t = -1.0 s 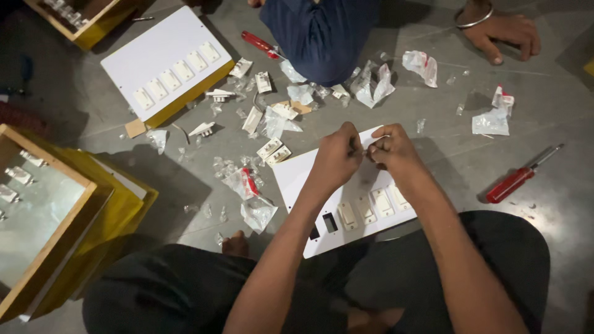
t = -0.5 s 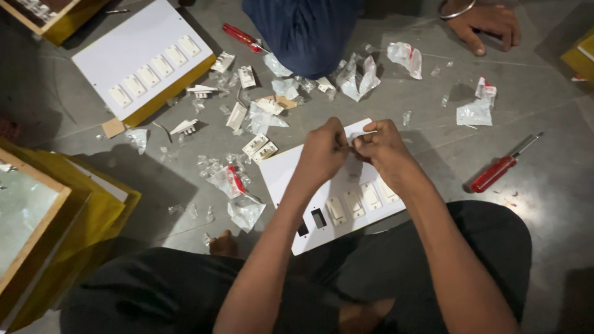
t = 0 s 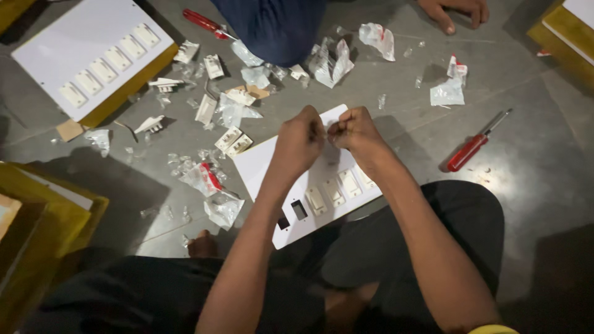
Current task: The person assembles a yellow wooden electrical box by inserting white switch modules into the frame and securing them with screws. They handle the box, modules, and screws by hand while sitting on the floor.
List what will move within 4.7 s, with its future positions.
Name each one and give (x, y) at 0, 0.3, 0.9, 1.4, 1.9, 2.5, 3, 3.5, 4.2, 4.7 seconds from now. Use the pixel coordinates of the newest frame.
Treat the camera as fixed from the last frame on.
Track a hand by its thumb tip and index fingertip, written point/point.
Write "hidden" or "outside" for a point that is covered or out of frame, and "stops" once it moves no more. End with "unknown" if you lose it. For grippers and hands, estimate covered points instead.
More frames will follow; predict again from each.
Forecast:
small clear plastic screw packet: (327, 133) (325, 136) (324, 135) (323, 139) (332, 136) (308, 135) (320, 119) (319, 127) (323, 116) (318, 120)
left hand: (322, 135)/(317, 127) (320, 135)/(315, 128) (317, 136)/(315, 130) (316, 140)/(313, 134) (310, 139)/(304, 137) (303, 140)/(297, 127) (315, 120)/(316, 123) (314, 113)/(315, 117) (318, 117)/(317, 117) (319, 119)/(310, 124)
right hand: (335, 141)/(341, 117) (333, 138)/(335, 124) (331, 141)/(332, 124) (329, 141)/(331, 128) (334, 143)/(336, 120) (323, 137)/(317, 128) (323, 124)/(332, 109) (331, 123)/(342, 108) (320, 123)/(325, 112) (323, 124)/(323, 127)

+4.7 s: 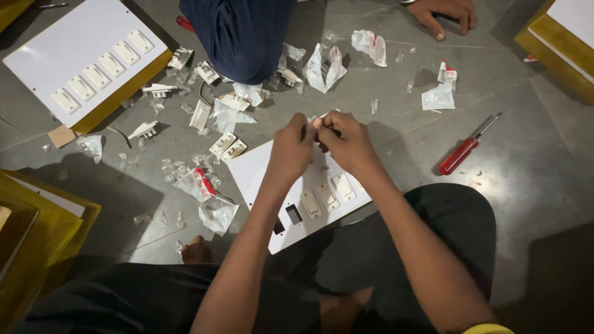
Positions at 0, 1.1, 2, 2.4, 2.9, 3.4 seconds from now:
small clear plastic screw packet: (314, 125) (327, 120) (326, 120) (336, 122) (322, 127) (324, 129)
left hand: (315, 124)/(306, 129) (321, 118)/(324, 121) (327, 130)/(323, 132) (308, 162)/(297, 149) (320, 130)/(316, 124) (318, 132)/(316, 127)
right hand: (318, 129)/(319, 132) (331, 128)/(334, 123) (334, 125)/(335, 121) (336, 126)/(338, 120) (329, 127)/(327, 125) (328, 124)/(327, 130)

